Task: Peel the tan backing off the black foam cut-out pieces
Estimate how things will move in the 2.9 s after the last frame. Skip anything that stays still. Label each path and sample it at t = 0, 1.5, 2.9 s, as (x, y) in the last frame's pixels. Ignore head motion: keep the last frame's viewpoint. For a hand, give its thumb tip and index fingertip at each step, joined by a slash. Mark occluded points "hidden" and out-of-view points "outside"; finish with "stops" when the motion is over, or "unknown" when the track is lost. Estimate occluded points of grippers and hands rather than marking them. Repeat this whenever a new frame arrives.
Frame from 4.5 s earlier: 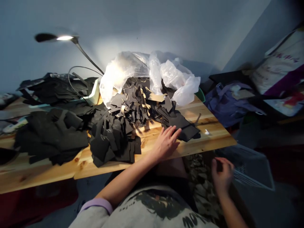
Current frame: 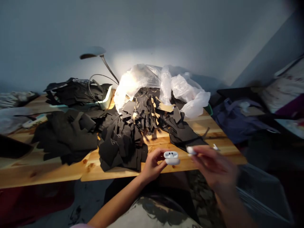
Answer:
white earbud charging case: (171, 158) (174, 156) (182, 158)
white wireless earbud: (215, 148) (216, 147) (187, 154)
left hand: (172, 161)/(171, 153) (173, 159)/(174, 152) (178, 159)/(181, 154)

